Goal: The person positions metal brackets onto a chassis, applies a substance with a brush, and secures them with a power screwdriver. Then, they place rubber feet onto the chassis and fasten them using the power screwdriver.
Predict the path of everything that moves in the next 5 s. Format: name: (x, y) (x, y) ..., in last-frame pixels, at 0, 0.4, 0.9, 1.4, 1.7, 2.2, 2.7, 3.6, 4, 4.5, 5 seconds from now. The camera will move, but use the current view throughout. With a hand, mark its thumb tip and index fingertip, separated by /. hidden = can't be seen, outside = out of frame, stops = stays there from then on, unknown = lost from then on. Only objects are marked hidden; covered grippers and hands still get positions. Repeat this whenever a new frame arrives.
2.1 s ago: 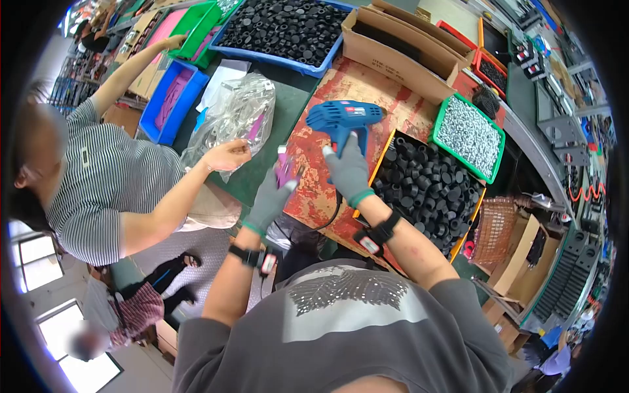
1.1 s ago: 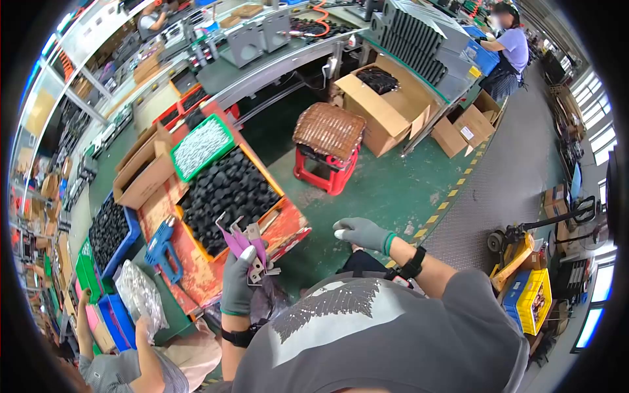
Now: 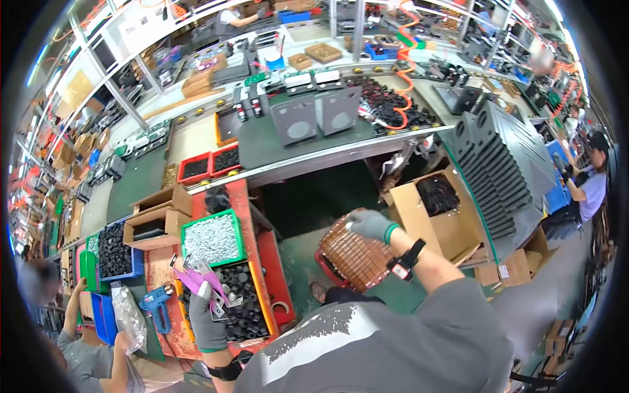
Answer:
bunch of pink-sleeved metal brackets: (201, 280) (175, 269) (215, 143) (215, 98) (231, 70) (303, 46) (314, 53) (320, 49) (315, 54) (309, 59) (322, 50)
beige conveyor tray: hidden hidden hidden hidden (441, 82) (441, 82) (442, 87) (400, 90) (388, 90) (382, 87) (382, 87)
left hand: (204, 286)/(210, 275) (174, 271)/(183, 262) (216, 140)/(218, 139) (216, 95)/(219, 99) (232, 68)/(236, 71) (305, 44)/(304, 47) (318, 54)/(316, 59) (323, 47)/(323, 53) (317, 51)/(317, 58) (310, 55)/(311, 61) (325, 49)/(323, 55)
right hand: (347, 227)/(348, 223) (337, 167)/(342, 163) (354, 141)/(355, 125) (352, 141)/(354, 134) (349, 142)/(352, 129) (432, 109)/(432, 111) (433, 102)/(438, 97) (394, 106)/(396, 99) (380, 105)/(383, 101) (403, 54)/(404, 56) (457, 76)/(458, 79)

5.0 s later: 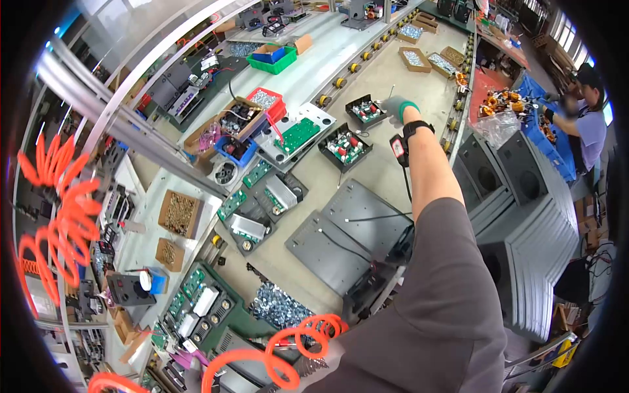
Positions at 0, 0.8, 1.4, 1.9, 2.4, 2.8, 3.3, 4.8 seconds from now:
bunch of pink-sleeved metal brackets: (187, 359) (208, 318) (208, 338) (207, 369) (206, 384) (211, 369) hidden hidden
black circuit module with red parts: (367, 111) (367, 112) (406, 131) (393, 176) stops
black circuit module with red parts: (345, 147) (345, 147) (345, 147) (345, 147) (345, 147) (345, 147) (345, 147) (327, 156)
circuit board with silver heat sink: (280, 194) (280, 194) (280, 194) (280, 194) (272, 193) (295, 188) (326, 187) (326, 187)
circuit board with silver heat sink: (247, 229) (247, 229) (247, 229) (247, 229) (247, 229) (247, 229) (246, 227) (319, 172)
left hand: (188, 363)/(193, 355) (210, 320)/(214, 319) (211, 340)/(214, 333) (208, 370)/(211, 360) (208, 386)/(211, 378) (209, 368)/(212, 360) (216, 362)/(221, 355) (229, 361)/(231, 351)
right hand: (378, 111)/(380, 111) (370, 120)/(369, 124) (420, 137)/(419, 141) (362, 131)/(358, 127) (280, 205)/(287, 186) (306, 185)/(297, 169) (254, 227)/(248, 207) (307, 165)/(314, 153)

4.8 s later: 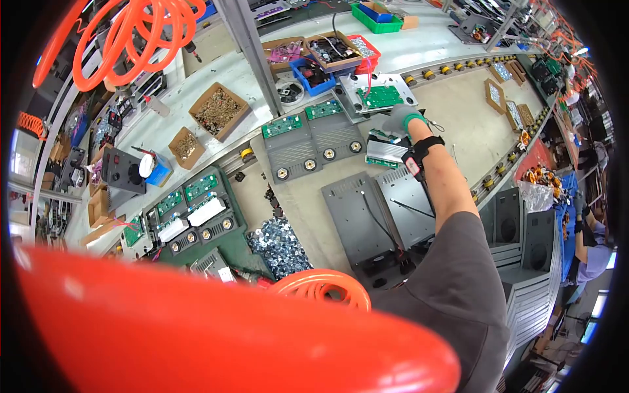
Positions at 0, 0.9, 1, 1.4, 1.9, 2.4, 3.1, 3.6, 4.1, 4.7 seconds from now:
bunch of pink-sleeved metal brackets: hidden (170, 279) (165, 284) (153, 273) (173, 295) (187, 299) stops
beige conveyor tray: (310, 201) (310, 201) (310, 201) (310, 201) (310, 201) (310, 201) (316, 235) (320, 225) stops
black circuit module with red parts: (401, 131) hidden hidden hidden (418, 130) stops
left hand: (224, 293)/(227, 282) (172, 283)/(173, 276) (166, 285)/(166, 275) (156, 270)/(161, 264) (178, 306)/(178, 296) (181, 305)/(174, 297) (180, 293)/(178, 288) (179, 285)/(174, 280) (179, 287)/(176, 281) (182, 287)/(181, 285)
right hand: (385, 128)/(394, 122) (378, 244)/(385, 210) (372, 279)/(379, 240) outside/(357, 386) (250, 262)/(253, 252) (266, 226)/(262, 215) (269, 238)/(269, 227) (309, 218)/(307, 209) (202, 209)/(197, 198) (156, 164)/(143, 151)

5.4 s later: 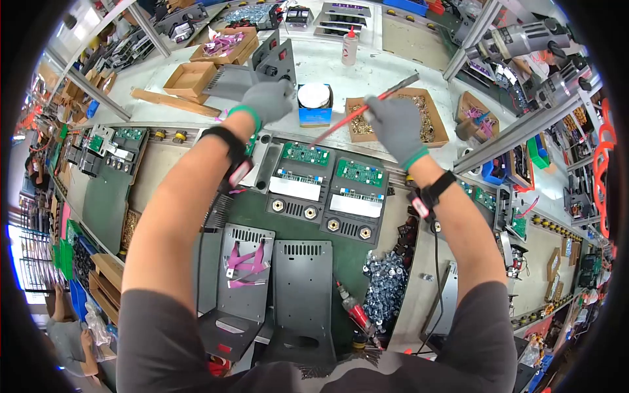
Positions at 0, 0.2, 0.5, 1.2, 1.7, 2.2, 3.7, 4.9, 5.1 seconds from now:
long red-handled brush: (364, 109) (348, 132) (337, 120) (367, 138) (463, 199) (499, 226) (330, 86) (349, 336) outside
round white lid: (313, 94) (318, 94) (317, 92) (316, 92) (407, 107) (448, 131) (457, 147) stops
pink-sleeved metal bracket: hidden hidden hidden hidden hidden hidden hidden (205, 270) (188, 292)
left hand: (293, 107)/(286, 90) (321, 100)/(310, 77) (322, 106)/(314, 78) (319, 101)/(307, 80) (416, 125)/(403, 96) (453, 150)/(447, 120) (207, 290)/(205, 278) (202, 237)/(213, 220) (184, 251)/(194, 227)
right hand: (376, 113)/(370, 105) (365, 131)/(359, 125) (353, 121)/(350, 113) (365, 133)/(364, 120) (443, 192)/(448, 183) (476, 217)/(481, 208) (315, 94)/(324, 95) (385, 296)/(354, 289) (325, 392)/(318, 373)

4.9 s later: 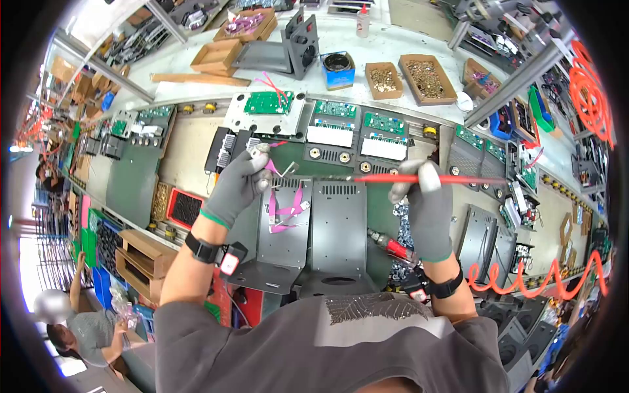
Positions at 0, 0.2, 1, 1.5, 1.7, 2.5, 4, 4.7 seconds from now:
long red-handled brush: (413, 179) (424, 240) (375, 314) (423, 245) (407, 231) (394, 237) (422, 224) (378, 250)
pink-sleeved metal bracket: (275, 169) (270, 166) (266, 174) (277, 199) (282, 196) (306, 184) (340, 169) (340, 169)
pink-sleeved metal bracket: hidden hidden hidden hidden hidden hidden (269, 178) (285, 200)
left hand: (262, 158)/(271, 146) (251, 162)/(259, 143) (245, 180)/(250, 167) (285, 192)/(277, 197) (302, 195)/(288, 199) (306, 193)/(299, 188) (278, 184)/(272, 180) (288, 198)/(287, 188)
right hand: (428, 167)/(402, 170) (403, 239)/(395, 217) (341, 300)/(345, 296) (395, 229)/(391, 219) (384, 217)/(381, 208) (362, 222)/(364, 212) (403, 210)/(399, 200) (356, 241)/(355, 227)

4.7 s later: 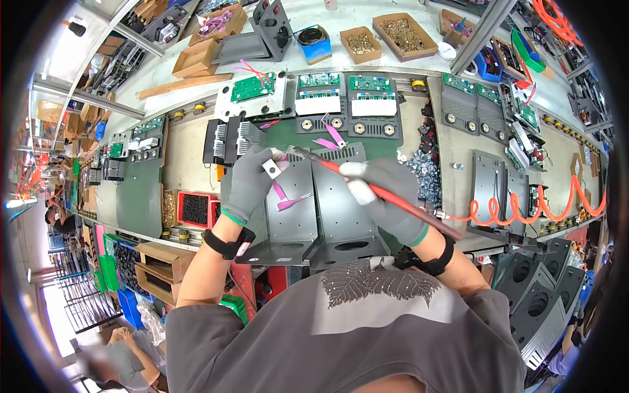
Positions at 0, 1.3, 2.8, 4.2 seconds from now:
bunch of pink-sleeved metal brackets: (288, 200) (288, 200) (288, 200) (314, 155)
long red-handled brush: (376, 191) (375, 226) (305, 148) (415, 182)
pink-sleeved metal bracket: (278, 166) (288, 158) (144, 174) (144, 174)
left hand: (283, 166)/(281, 156) (296, 162)/(295, 155) (169, 183)/(174, 185) (310, 168)/(306, 156)
right hand: (351, 185)/(347, 171) (351, 219)/(346, 207) (293, 134)/(299, 127) (404, 171)/(399, 149)

